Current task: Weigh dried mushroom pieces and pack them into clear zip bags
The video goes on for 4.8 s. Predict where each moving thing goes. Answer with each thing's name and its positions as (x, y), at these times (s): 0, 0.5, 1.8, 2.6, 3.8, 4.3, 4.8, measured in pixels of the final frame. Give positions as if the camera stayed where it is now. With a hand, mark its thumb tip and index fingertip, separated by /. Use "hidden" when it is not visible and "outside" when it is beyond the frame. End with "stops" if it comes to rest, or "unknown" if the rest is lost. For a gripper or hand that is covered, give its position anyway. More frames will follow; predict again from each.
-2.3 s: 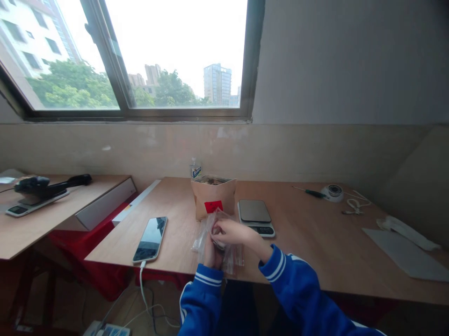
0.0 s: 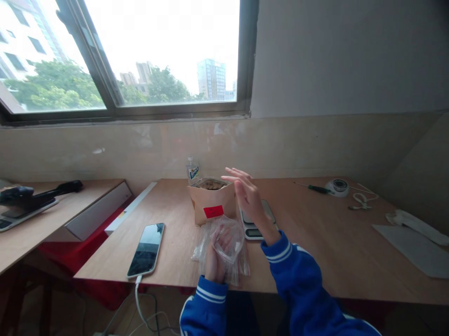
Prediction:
smartphone with charging cable: (147, 250) (147, 250) (147, 250) (147, 250) (158, 264) (158, 267) (161, 256)
clear zip bag: (225, 242) (233, 244) (219, 250) stops
left hand: (218, 233)/(221, 226) (234, 235)/(227, 227) (207, 230)/(199, 216) (188, 241)/(179, 235) (169, 265)/(147, 265) (169, 267)/(147, 268) (172, 249)/(151, 254)
right hand: (237, 183)/(222, 180) (233, 251)/(243, 227) (281, 240)/(276, 239) (287, 243)/(284, 241) (302, 247)/(302, 243) (302, 246)/(302, 242) (301, 244)/(300, 241)

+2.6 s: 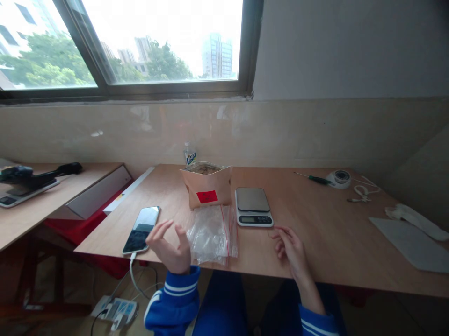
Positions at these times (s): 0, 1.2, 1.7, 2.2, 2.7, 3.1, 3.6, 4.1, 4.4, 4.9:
smartphone with charging cable: (142, 230) (151, 244) (151, 247) (154, 237) (151, 244) stops
left hand: (177, 225)/(168, 218) (162, 245)/(142, 244) (162, 247)/(142, 247) (165, 231)/(146, 235) (149, 236)/(148, 229) (149, 233)/(147, 230) (149, 230)/(147, 230) (156, 238)/(146, 230) (151, 246)/(148, 228) (151, 243)/(150, 228)
right hand: (278, 230)/(275, 228) (293, 235)/(294, 230) stops

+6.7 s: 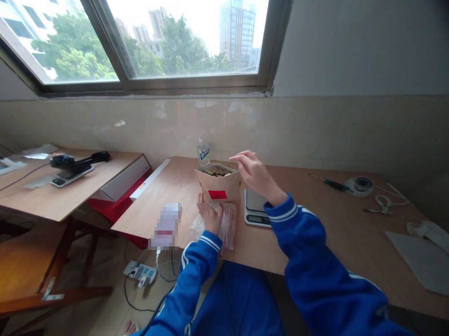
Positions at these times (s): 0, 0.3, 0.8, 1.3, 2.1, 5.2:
cluster of pale dried mushroom slices: hidden hidden hidden hidden (275, 194) (265, 198)
right hand: (239, 162)/(230, 162) (229, 167)/(222, 171) (229, 179)/(227, 181) (229, 188)/(227, 188) (274, 195)/(278, 189) (237, 205)/(234, 207)

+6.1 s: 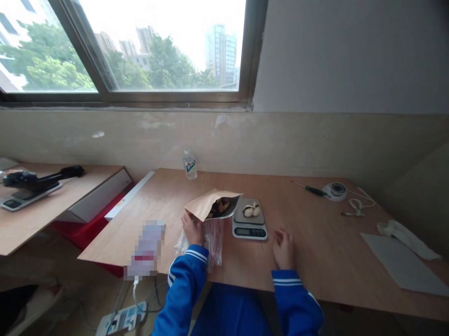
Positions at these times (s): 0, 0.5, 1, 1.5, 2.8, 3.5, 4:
kraft paper pouch with red label: (213, 204) (218, 209) (213, 203) (208, 197) (202, 192) stops
cluster of pale dried mushroom slices: (251, 210) (251, 210) (253, 210) (276, 219) (279, 225) (281, 230) (270, 211)
right hand: (275, 230)/(274, 227) (262, 238)/(254, 233) (255, 222)/(249, 216) (270, 217)/(271, 211) (278, 229)/(280, 220) (279, 228)/(285, 227) (268, 212)/(271, 207)

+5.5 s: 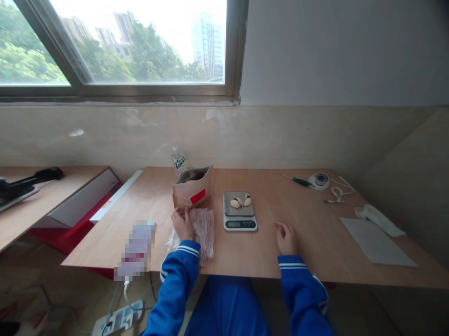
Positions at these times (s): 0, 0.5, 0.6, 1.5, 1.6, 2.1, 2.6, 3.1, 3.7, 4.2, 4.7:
kraft paper pouch with red label: (192, 189) (195, 190) (196, 190) (202, 194) (203, 195) (203, 195) (202, 195) (200, 197) (198, 199) (199, 198) (201, 196)
round brown dried mushroom slice: hidden hidden hidden hidden hidden hidden hidden hidden hidden (202, 197) (248, 210)
right hand: (280, 227)/(274, 223) (276, 227)/(271, 224) (273, 224)/(268, 219) (248, 207)/(247, 198) (248, 207)/(245, 199) (249, 202)/(241, 198) (211, 206)/(203, 207) (207, 203)/(203, 206) unknown

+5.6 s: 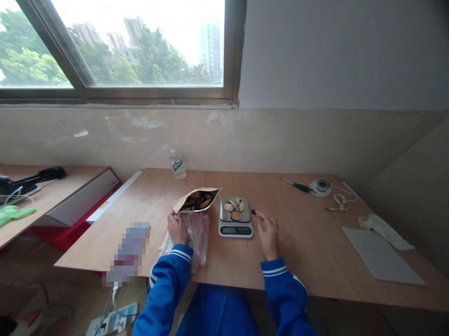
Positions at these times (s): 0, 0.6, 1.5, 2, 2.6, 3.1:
kraft paper pouch with red label: (197, 201) (192, 200) (202, 218) (196, 208) (199, 202) (197, 201)
small dark dried mushroom piece: (254, 212) (246, 208) (245, 213) stops
right hand: (258, 219)/(254, 212) (254, 215)/(249, 209) (222, 232)/(213, 225) (197, 229)/(184, 226) (197, 220)/(194, 224) (201, 218)/(198, 213)

